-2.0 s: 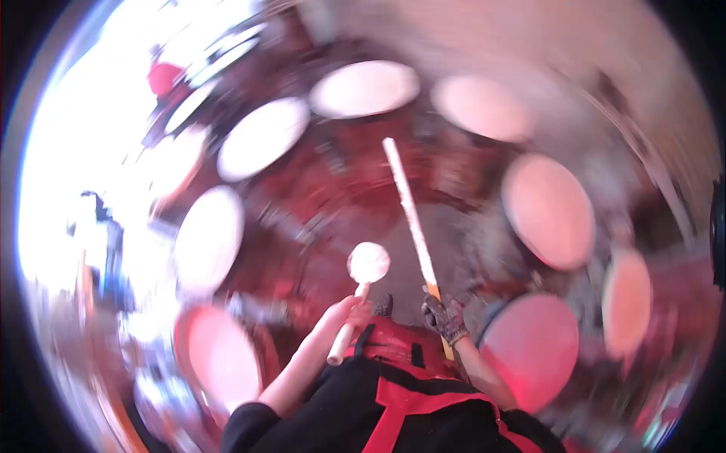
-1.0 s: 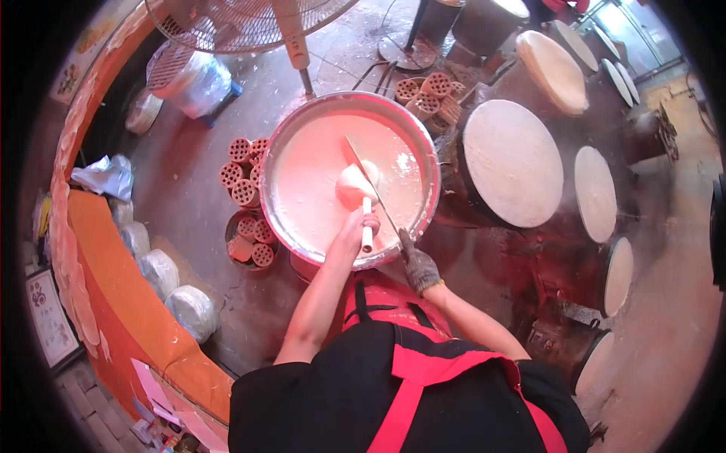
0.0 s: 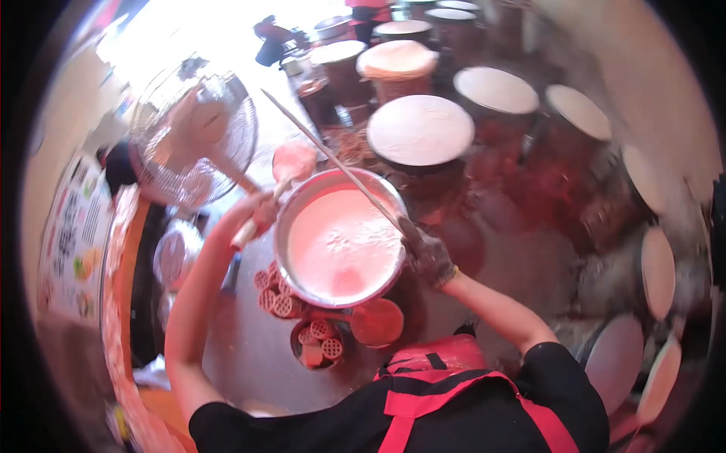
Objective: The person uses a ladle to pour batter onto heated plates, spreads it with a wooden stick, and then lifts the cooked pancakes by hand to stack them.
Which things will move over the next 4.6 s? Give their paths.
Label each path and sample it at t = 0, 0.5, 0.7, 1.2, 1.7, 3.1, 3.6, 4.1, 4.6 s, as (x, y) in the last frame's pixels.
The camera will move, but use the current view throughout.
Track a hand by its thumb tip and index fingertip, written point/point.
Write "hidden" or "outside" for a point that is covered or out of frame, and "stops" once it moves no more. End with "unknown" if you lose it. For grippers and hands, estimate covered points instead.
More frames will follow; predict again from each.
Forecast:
metal ladle with pale handle: (276, 193) (612, 299) (649, 348) (615, 384) (672, 303) (567, 266) (564, 280) (556, 287) (565, 252)
long flat wooden stick: (340, 166) (612, 326) (647, 350) (575, 409) (585, 387) (608, 354) (606, 359) (596, 363) (560, 361)
left hand: (271, 191)/(277, 200) (598, 297)/(593, 299) (639, 347)/(640, 342) (605, 386)/(609, 380) (660, 311)/(657, 310) (557, 281)/(555, 282) (555, 300)/(552, 297) (547, 307)/(542, 303) (552, 259)/(551, 261)
right hand: (409, 243)/(405, 216) (560, 392)/(567, 382) (594, 414)/(610, 406) (551, 412)/(560, 414) (572, 384)/(575, 386) (595, 363)/(596, 361) (594, 379)/(595, 374) (580, 392)/(582, 383) (523, 382)/(524, 379)

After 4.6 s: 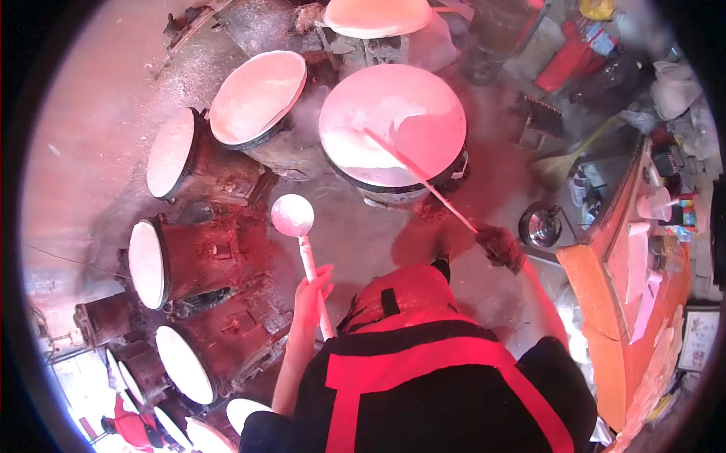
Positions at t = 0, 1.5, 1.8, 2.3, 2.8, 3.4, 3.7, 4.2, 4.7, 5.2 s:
metal ladle with pale handle: (307, 256) (321, 292) (348, 271) (386, 254) (385, 243) (387, 173) (342, 199) (217, 227) (167, 207) (149, 176)
long flat wooden stick: (431, 189) (393, 204) (447, 165) (455, 154) (469, 161) (429, 186) (463, 177) (390, 185) (198, 135) (208, 33)
large thin round pancake: (258, 97) (258, 97) (258, 97) (258, 97) (258, 97) (258, 97) (258, 97) (258, 97) (258, 97) (246, 60)
left hand: (326, 276)/(326, 269) (342, 305)/(341, 294) (371, 286)/(369, 276) (404, 265)/(405, 263) (394, 260)/(398, 259) (396, 178)/(394, 184) (344, 210)/(349, 211) (218, 242)/(224, 238) (171, 211)/(174, 211) (148, 181)/(153, 179)
right hand: (474, 234)/(468, 228) (407, 210)/(400, 211) (457, 187)/(447, 190) (460, 159)/(453, 163) (462, 163)/(459, 154) (437, 209)/(433, 201) (456, 190)/(448, 185) (399, 225)/(407, 209) (222, 140)/(228, 128) (221, 49)/(229, 45)

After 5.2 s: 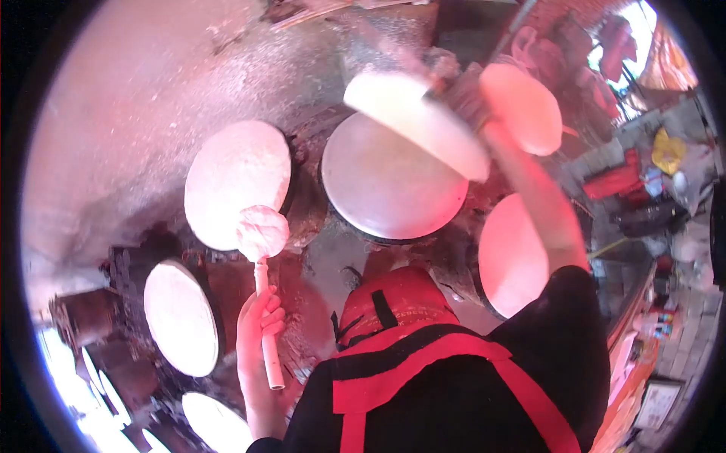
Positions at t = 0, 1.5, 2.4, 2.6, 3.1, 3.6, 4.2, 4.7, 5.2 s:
metal ladle with pale handle: (262, 281) (458, 152) (306, 177) (279, 230) (277, 269) (304, 299) (320, 317) (344, 341) (318, 304)
long flat wooden stick: (408, 62) (512, 201) (450, 205) (418, 184) (441, 196) (463, 178) (447, 163) (421, 182) (437, 243)
large thin round pancake: (415, 122) (520, 109) stops
left hand: (265, 292)/(273, 288) (460, 172)/(450, 160) (318, 196)/(316, 206) (296, 246)/(295, 256) (299, 279)/(299, 277) (330, 306)/(326, 299) (348, 319)/(339, 309) (371, 341)/(356, 334) (340, 320)/(335, 306)
right hand: (429, 111)/(435, 108) (533, 230)/(525, 213) (439, 222)/(446, 211) (414, 196)/(419, 186) (437, 208)/(440, 198) (460, 193)/(455, 185) (457, 180)/(448, 179) (451, 193)/(441, 189) (477, 271)/(467, 263)

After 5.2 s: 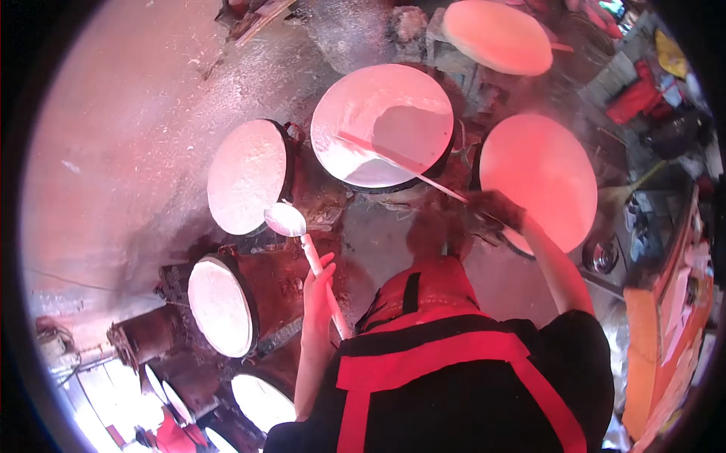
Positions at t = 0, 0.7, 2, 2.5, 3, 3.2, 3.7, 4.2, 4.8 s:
metal ladle with pale handle: (312, 256) (288, 341) (350, 277) (339, 264) (334, 255) (338, 254) (349, 184) (331, 226) (324, 384)
long flat wooden stick: (425, 179) (326, 180) (439, 155) (437, 152) (409, 173) (431, 142) (416, 191) (424, 183) (305, 254)
left hand: (333, 268)/(331, 257) (304, 348)/(305, 340) (370, 283)/(367, 275) (346, 269)/(352, 270) (340, 264)/(345, 267) (341, 263)/(345, 267) (357, 190)/(353, 191) (331, 230)/(342, 229) (327, 381)/(329, 382)
right hand: (475, 201)/(465, 195) (324, 194)/(328, 185) (455, 173)/(451, 182) (430, 171)/(432, 157) (416, 190)/(416, 178) (427, 164)/(427, 156) (421, 224)/(420, 213) (442, 196)/(438, 187) (387, 273)/(374, 255)

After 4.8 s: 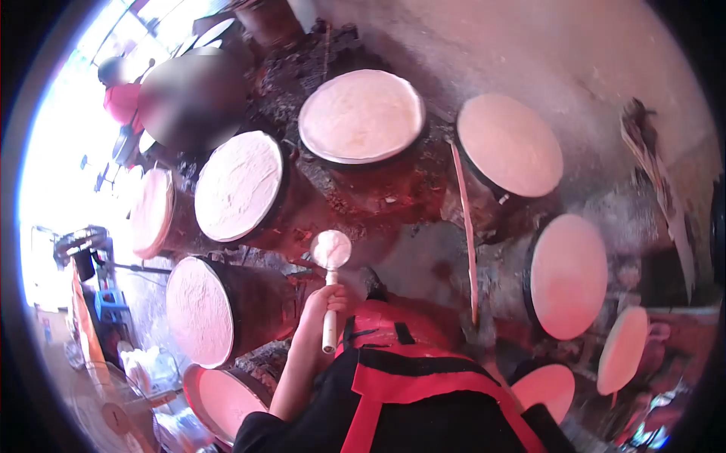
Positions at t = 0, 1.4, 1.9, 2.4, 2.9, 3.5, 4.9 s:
metal ladle with pale handle: (331, 281) (196, 301) (185, 377) (182, 391) (233, 430) (214, 418) (169, 326)
long flat wooden stick: (468, 232) (179, 109) (135, 154) (167, 176) (191, 336) (213, 409) (361, 207)
large thin round pancake: (361, 116) (223, 123) (122, 203) (152, 212) stops
left hand: (337, 284)/(336, 287) (198, 308)/(199, 298) (190, 383)/(188, 373) (184, 401)/(181, 388) (238, 437)/(229, 429) (215, 418)/(212, 415) (166, 341)/(174, 342)
right hand: (466, 320)/(480, 305) (176, 122)/(181, 124) (130, 169)/(132, 171) (168, 197)/(175, 195) (205, 343)/(199, 342) (232, 392)/(218, 396) (400, 250)/(399, 242)

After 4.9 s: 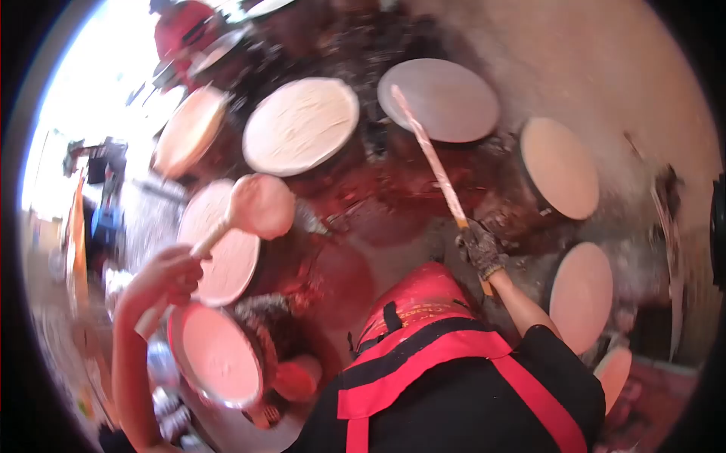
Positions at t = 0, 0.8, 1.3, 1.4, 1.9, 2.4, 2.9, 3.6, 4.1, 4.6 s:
metal ladle with pale handle: (212, 239) (484, 65) outside (440, 4) (374, 121) (371, 156) (410, 164) (431, 184) (426, 160) (355, 204)
long flat wooden stick: (441, 178) (510, 115) (496, 99) (505, 109) (455, 93) (464, 95) (460, 95) (485, 94) (495, 104) (451, 126)
left hand: (201, 258)/(210, 262) (483, 73)/(477, 68) (468, 11)/(472, 15) (447, 25)/(447, 30) (398, 137)/(398, 145) (395, 173)/(394, 174) (438, 176)/(423, 172) (458, 190)/(441, 190) (447, 177)/(440, 176) (376, 228)/(374, 220)
right hand: (469, 229)/(466, 223) (515, 139)/(514, 129) (501, 111)/(497, 105) (507, 122)/(505, 118) (458, 101)/(456, 101) (473, 108)/(467, 109) (476, 111)/(470, 105) (505, 99)/(498, 97) (512, 134)/(503, 127) (454, 146)/(444, 142)

